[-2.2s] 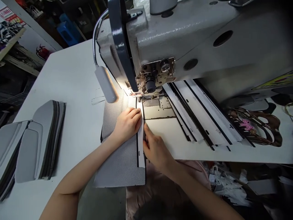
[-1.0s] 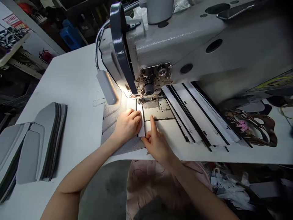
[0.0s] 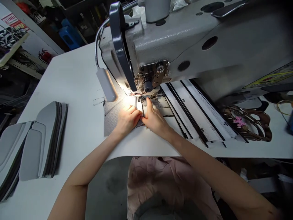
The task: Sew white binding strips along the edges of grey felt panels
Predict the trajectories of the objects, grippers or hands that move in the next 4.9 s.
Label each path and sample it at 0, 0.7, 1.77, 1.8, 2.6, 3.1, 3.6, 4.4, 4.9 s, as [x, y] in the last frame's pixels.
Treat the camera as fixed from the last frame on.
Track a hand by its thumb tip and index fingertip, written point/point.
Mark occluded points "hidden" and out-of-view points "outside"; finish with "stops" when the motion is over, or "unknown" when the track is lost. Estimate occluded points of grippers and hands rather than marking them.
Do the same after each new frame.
long grey felt panel: [117, 108] [118, 105] [119, 94] [119, 94] hidden hidden hidden hidden hidden
white binding strip with black edge: [139, 105] [139, 104] [138, 99] [139, 99] hidden hidden hidden hidden hidden
left hand: [141, 112]/[140, 116] [136, 118]/[144, 116] [135, 104]/[138, 105] [135, 104]/[138, 105] unknown
right hand: [144, 116]/[148, 99] [149, 126]/[146, 130] [147, 110]/[142, 109] [147, 110]/[142, 110] [146, 111]/[144, 111] [152, 135]/[150, 120] unknown

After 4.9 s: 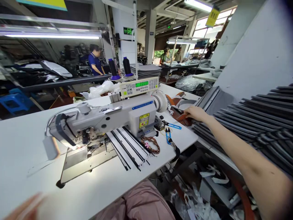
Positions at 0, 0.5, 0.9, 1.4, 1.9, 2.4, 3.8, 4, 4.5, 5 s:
orange leather strip: [182, 116] [102, 212] outside outside hidden hidden outside outside hidden hidden
white binding strip with black edge: hidden hidden hidden hidden hidden hidden [124, 170] [99, 209] [88, 219] [88, 216]
right hand: [182, 101]/[185, 106] [86, 205]/[92, 198] [46, 214]/[58, 187] [68, 200]/[73, 173] [80, 204]/[78, 185] [88, 185]/[85, 171] [129, 160]/[131, 166] [105, 154]/[110, 157] [87, 169]/[92, 157] [95, 212]/[93, 196]

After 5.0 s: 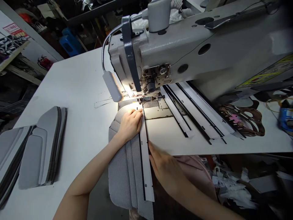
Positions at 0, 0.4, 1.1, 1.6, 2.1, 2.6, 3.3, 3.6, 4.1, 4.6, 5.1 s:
rounded grey felt panel: [128, 159] [129, 149] [126, 136] [127, 136] [126, 133] [125, 123] [125, 111] [125, 110] stops
white binding strip with black edge: [146, 154] [145, 143] [143, 132] [144, 131] [143, 129] [141, 124] [141, 115] [140, 113] stops
left hand: [141, 117]/[143, 117] [141, 112]/[142, 112] [140, 121]/[145, 118] [140, 123]/[146, 117] [142, 124]/[148, 117] [140, 119]/[146, 111] [140, 119]/[146, 111] [140, 118]/[145, 112] [142, 121]/[143, 122] [144, 130]/[144, 124] [138, 129]/[144, 123]
right hand: [152, 154]/[147, 141] [154, 172]/[147, 147] [146, 167]/[146, 141] [150, 164]/[148, 146] [148, 163]/[147, 143] [144, 152]/[143, 134] [143, 138]/[141, 125] [142, 132]/[141, 120] [145, 128]/[144, 115] [146, 127]/[145, 118] [145, 129]/[148, 135]

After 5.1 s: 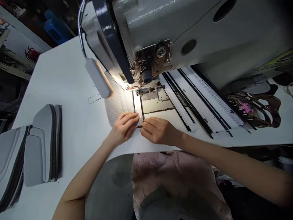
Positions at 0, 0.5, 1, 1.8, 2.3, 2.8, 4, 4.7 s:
rounded grey felt panel: [120, 103] [120, 102] [120, 102] [121, 98] [120, 90] [121, 89] [115, 83] [68, 157]
white binding strip with black edge: [138, 106] [138, 106] [138, 105] [137, 101] [137, 97] [135, 93] hidden hidden
left hand: [136, 125]/[142, 119] [136, 125]/[142, 118] [137, 119]/[142, 118] [134, 114]/[143, 110] [133, 103]/[140, 102] [134, 101]/[137, 100] [130, 98]/[134, 95] [49, 177]/[62, 165]
right hand: [143, 126]/[147, 131] [144, 122]/[148, 129] [145, 124]/[149, 130] [146, 115]/[150, 124] [145, 106]/[146, 115] [145, 104]/[143, 109] [150, 112]/[143, 111] [77, 156]/[45, 127]

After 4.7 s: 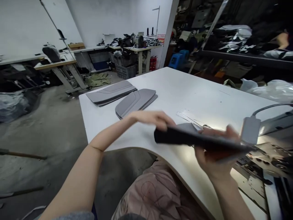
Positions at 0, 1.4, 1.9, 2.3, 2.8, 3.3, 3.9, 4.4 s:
rounded grey felt panel: [197, 136] [156, 150] hidden hidden hidden [187, 137] [187, 137] [191, 137]
long grey felt panel: [109, 92] [143, 173] [145, 164] [147, 163] [143, 156] stops
white binding strip with black edge: [279, 212] [279, 212] [279, 212] [279, 212] [279, 212] [279, 211] [211, 207] [204, 194]
left hand: [167, 127]/[169, 128] [214, 150]/[211, 145] unknown
right hand: [194, 139]/[224, 121] [214, 174]/[205, 167] [227, 173]/[214, 173] [234, 173]/[221, 173] [226, 173]/[214, 170] outside [229, 217]/[215, 218] [215, 200]/[209, 200]

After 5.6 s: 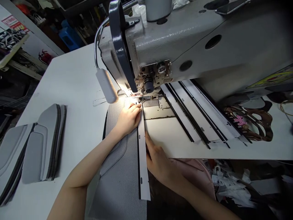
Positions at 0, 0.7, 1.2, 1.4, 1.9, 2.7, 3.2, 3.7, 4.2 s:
long grey felt panel: [121, 159] [122, 148] [122, 139] [122, 134] [121, 127] [118, 113] [118, 110] [118, 107] [118, 99]
white binding strip with black edge: [143, 150] [142, 137] [141, 128] [141, 125] [141, 120] [140, 110] [139, 107] [140, 106] [139, 102]
left hand: [141, 112]/[142, 113] [140, 110]/[140, 113] [140, 114]/[143, 113] [140, 113]/[142, 115] [140, 112]/[141, 113] [140, 109]/[140, 112] [142, 115]/[140, 118] [136, 117]/[143, 116] [136, 109]/[140, 107]
right hand: [147, 151]/[142, 129] [145, 153]/[145, 128] [145, 152]/[145, 130] [147, 146]/[145, 128] [142, 144]/[145, 125] [142, 126]/[148, 106] [144, 121]/[144, 118] [151, 124]/[145, 127] [148, 114]/[143, 115]

